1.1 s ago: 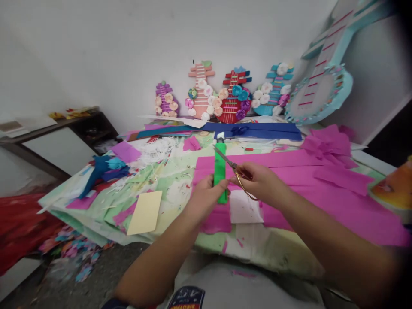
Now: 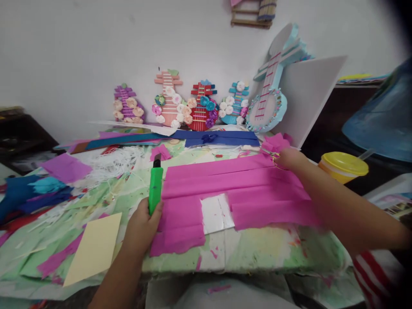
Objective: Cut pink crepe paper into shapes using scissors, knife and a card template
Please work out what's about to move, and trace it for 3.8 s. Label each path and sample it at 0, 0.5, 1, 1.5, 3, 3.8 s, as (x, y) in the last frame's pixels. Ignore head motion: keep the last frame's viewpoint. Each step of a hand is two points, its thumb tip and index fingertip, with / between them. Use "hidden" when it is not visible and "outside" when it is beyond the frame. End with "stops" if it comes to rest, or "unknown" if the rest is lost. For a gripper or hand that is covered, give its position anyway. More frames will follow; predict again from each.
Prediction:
green utility knife: (155, 187) (153, 188) (161, 194) (165, 197) (137, 204) (200, 234)
gold-handled scissors: (272, 155) (225, 155) (231, 155) stops
large pink crepe paper sheet: (232, 189) (232, 189) (240, 185) (240, 182) (231, 190) (225, 195)
left hand: (161, 202)/(158, 204) (160, 202)/(159, 203) (165, 208)/(165, 210) (166, 213)/(169, 218) (147, 217)/(150, 223) (200, 249)/(204, 247)
right hand: (273, 158)/(280, 162) (230, 156)/(230, 156) (200, 181)/(202, 168) (195, 185)/(198, 168) (179, 240)/(171, 205) (195, 208)/(188, 203)

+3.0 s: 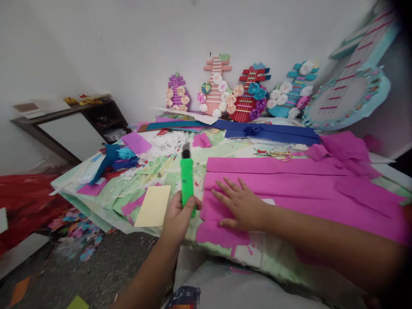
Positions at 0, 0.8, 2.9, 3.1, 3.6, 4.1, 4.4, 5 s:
green utility knife: (187, 182) (246, 227) (309, 167) (306, 170) (307, 157) (339, 128) (244, 165) (239, 157)
left hand: (195, 195)/(196, 201) (251, 243)/(251, 241) (233, 225)/(236, 215) (232, 225)/(236, 216) (233, 225)/(236, 215) (236, 228)/(237, 216) (232, 229)/(230, 221) (230, 237)/(232, 225)
right hand: (218, 224)/(212, 191) (239, 200)/(231, 194) (307, 168)/(299, 155) (306, 165)/(297, 155) (306, 153)/(294, 150) (308, 135)/(301, 129) (226, 161)/(223, 152) (214, 163)/(214, 166)

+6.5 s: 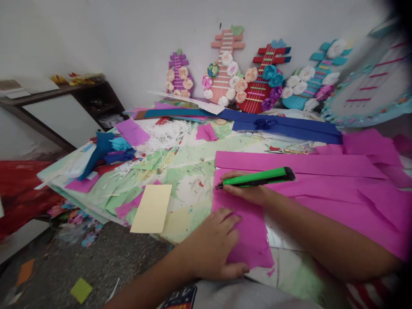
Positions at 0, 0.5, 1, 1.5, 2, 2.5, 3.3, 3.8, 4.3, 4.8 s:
left hand: (248, 273)/(239, 237) (242, 242)/(229, 221) (242, 239)/(232, 213) (241, 238)/(232, 216) (241, 241)/(231, 214) (240, 242)/(231, 213) (239, 242)/(231, 210) stops
right hand: (225, 188)/(221, 181) (225, 191)/(220, 185) (228, 187)/(222, 181) (226, 187)/(221, 181) (224, 191)/(218, 185) (224, 189)/(220, 186) (225, 190)/(221, 189) (226, 188)/(223, 189) stops

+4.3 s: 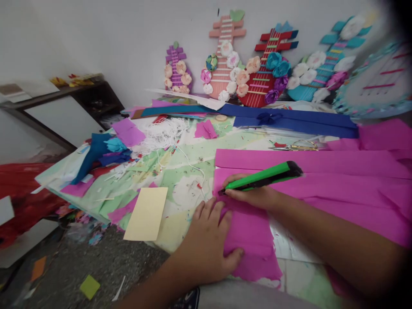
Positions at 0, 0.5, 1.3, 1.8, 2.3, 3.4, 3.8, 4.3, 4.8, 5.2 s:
green utility knife: (261, 178) (262, 174) (263, 173) (264, 177) (267, 171) (268, 170) (270, 181) (272, 171) (269, 172) (274, 168)
right hand: (226, 192)/(222, 191) (228, 191)/(224, 190) (232, 190)/(228, 189) (232, 193)/(228, 192) (235, 190)/(231, 189) (235, 189)/(233, 189) (235, 195)/(232, 193) (238, 192)/(237, 189) (238, 193)/(236, 190) (241, 188)/(241, 185)

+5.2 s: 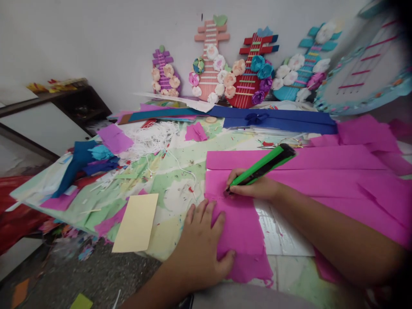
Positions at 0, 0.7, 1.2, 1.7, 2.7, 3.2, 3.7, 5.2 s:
green utility knife: (261, 167) (272, 172) (271, 181) (269, 181) (271, 183) (273, 181) (271, 181) (275, 179)
left hand: (231, 253)/(225, 214) (239, 262)/(234, 218) unknown
right hand: (231, 190)/(230, 187) (234, 185)/(232, 177) (235, 194)/(233, 187) (234, 194)/(231, 189) (234, 197)/(232, 192) (238, 195)/(234, 190) (235, 196)/(233, 192) (239, 194)/(237, 192)

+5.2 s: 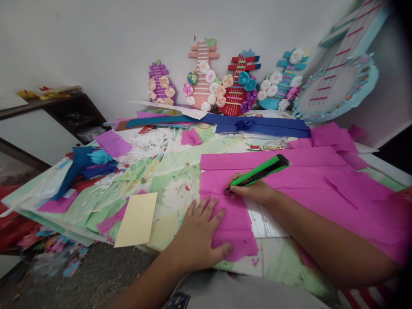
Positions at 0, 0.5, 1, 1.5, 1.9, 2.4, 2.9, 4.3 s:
green utility knife: (257, 173) (260, 172) (261, 176) (262, 176) (261, 178) (264, 175) (266, 175) (268, 174)
right hand: (229, 188)/(228, 187) (232, 189)/(230, 185) (233, 194)/(232, 187) (233, 192)/(232, 185) (231, 193)/(227, 185) (234, 192)/(231, 184) (235, 191)/(233, 186) (237, 190)/(236, 185)

